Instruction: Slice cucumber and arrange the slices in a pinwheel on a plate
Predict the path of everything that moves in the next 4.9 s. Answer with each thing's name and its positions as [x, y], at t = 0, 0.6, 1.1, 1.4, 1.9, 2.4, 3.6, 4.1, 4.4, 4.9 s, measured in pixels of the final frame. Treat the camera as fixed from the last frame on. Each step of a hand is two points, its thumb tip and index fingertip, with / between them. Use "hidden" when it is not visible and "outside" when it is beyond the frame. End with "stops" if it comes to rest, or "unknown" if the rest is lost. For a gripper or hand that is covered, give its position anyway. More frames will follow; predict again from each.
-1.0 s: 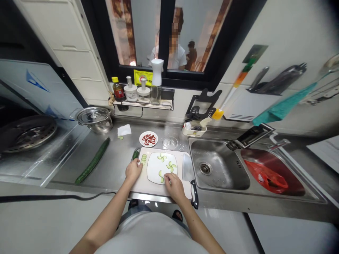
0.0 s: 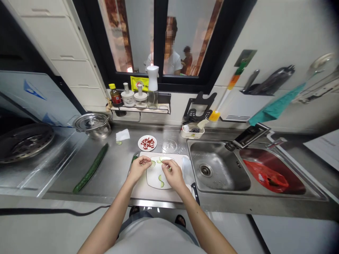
thin cucumber slice: [153, 163] [160, 164] [160, 162] [159, 162] [160, 162] [160, 162] [161, 179] stops
left hand: [152, 162]/[150, 161] [155, 160]/[157, 161] [160, 163]/[158, 155] [160, 163]/[157, 154] [161, 164]/[158, 153] [160, 164]/[158, 152] [157, 180]/[160, 179] [157, 181]/[159, 181] [156, 180]/[158, 180] [159, 184]/[162, 182]
right hand: [164, 165]/[162, 163] [164, 160]/[162, 162] [164, 163]/[162, 166] [163, 165]/[161, 166] [162, 165]/[162, 168] [162, 165]/[162, 167] [163, 176]/[163, 178] stops

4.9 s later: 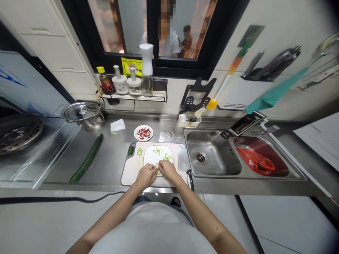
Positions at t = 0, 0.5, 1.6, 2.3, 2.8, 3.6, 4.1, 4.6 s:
left hand: [156, 172]/[159, 170] [156, 172]/[159, 171] [156, 172]/[159, 171] [156, 171]/[158, 172] [156, 172]/[158, 172] [157, 171]/[159, 171] [139, 154]/[138, 151] [140, 153]/[139, 153]

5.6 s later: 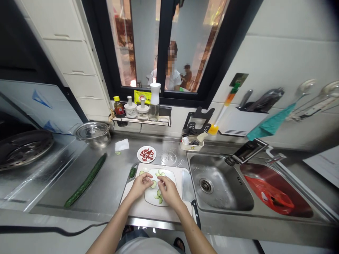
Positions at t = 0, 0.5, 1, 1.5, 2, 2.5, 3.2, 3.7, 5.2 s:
thin cucumber slice: [154, 184] [155, 185] [157, 174] [155, 175] [152, 173] [153, 173] [152, 178] [151, 181] [151, 182]
left hand: [154, 182]/[152, 178] [156, 184]/[155, 179] [149, 171]/[151, 174] [155, 172]/[153, 167] [154, 173]/[151, 164] [154, 172]/[151, 163] [153, 177]/[151, 171] [147, 179]/[151, 174] [149, 179]/[151, 177]
right hand: [160, 182]/[157, 179] [157, 184]/[154, 183] [159, 173]/[157, 173] [158, 175]/[155, 177] [156, 176]/[154, 177] [155, 176]/[154, 178] [154, 180]/[152, 182] [154, 181]/[151, 183] [153, 184]/[152, 184]

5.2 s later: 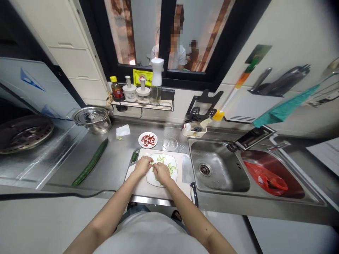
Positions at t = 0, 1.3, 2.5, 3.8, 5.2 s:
thin cucumber slice: [144, 157] [144, 157] [144, 157] [144, 157] [157, 159]
left hand: [151, 164]/[153, 161] [151, 164]/[152, 163] [138, 159]/[140, 155] [142, 157]/[143, 155] [157, 158]/[156, 155]
right hand: [154, 168]/[154, 167] [155, 169]/[153, 168] [164, 171]/[162, 173] [170, 174]/[167, 176] [159, 156]/[158, 158]

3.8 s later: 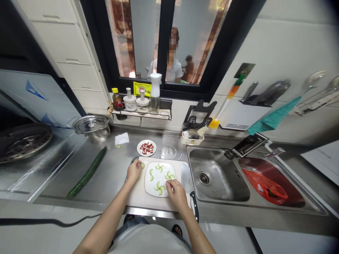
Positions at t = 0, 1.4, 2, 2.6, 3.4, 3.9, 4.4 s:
thin cucumber slice: [142, 165] [155, 167] [156, 166] [155, 165] [154, 168] [152, 169] [151, 171]
left hand: [141, 166]/[141, 164] [156, 166]/[155, 163] [153, 161]/[156, 164] [154, 165]/[153, 157] [155, 164]/[152, 156] [153, 166]/[152, 161] [152, 172]/[150, 169]
right hand: [168, 183]/[166, 185] [157, 164]/[156, 166] [159, 163]/[158, 164] [158, 167]/[156, 167] [156, 168]/[156, 171] [154, 167]/[154, 168] [154, 170]/[153, 171]

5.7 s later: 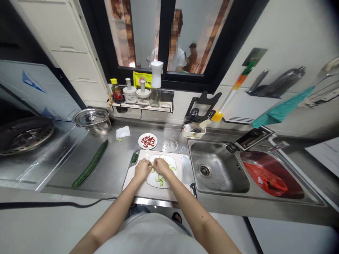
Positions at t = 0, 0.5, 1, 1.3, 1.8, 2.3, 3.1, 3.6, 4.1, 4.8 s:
left hand: [150, 167]/[151, 166] [150, 166]/[150, 166] [151, 170]/[153, 168] [151, 171]/[153, 169] [149, 167]/[150, 167] [150, 167]/[151, 167] [147, 158]/[148, 157] [140, 143]/[140, 142] unknown
right hand: [155, 165]/[154, 164] [155, 165]/[154, 164] [155, 164]/[154, 164] [155, 164]/[154, 164] [158, 165]/[157, 167] [157, 167]/[156, 167] [161, 168]/[159, 167] [173, 171]/[170, 172] [178, 173]/[175, 173] [173, 159]/[171, 161]

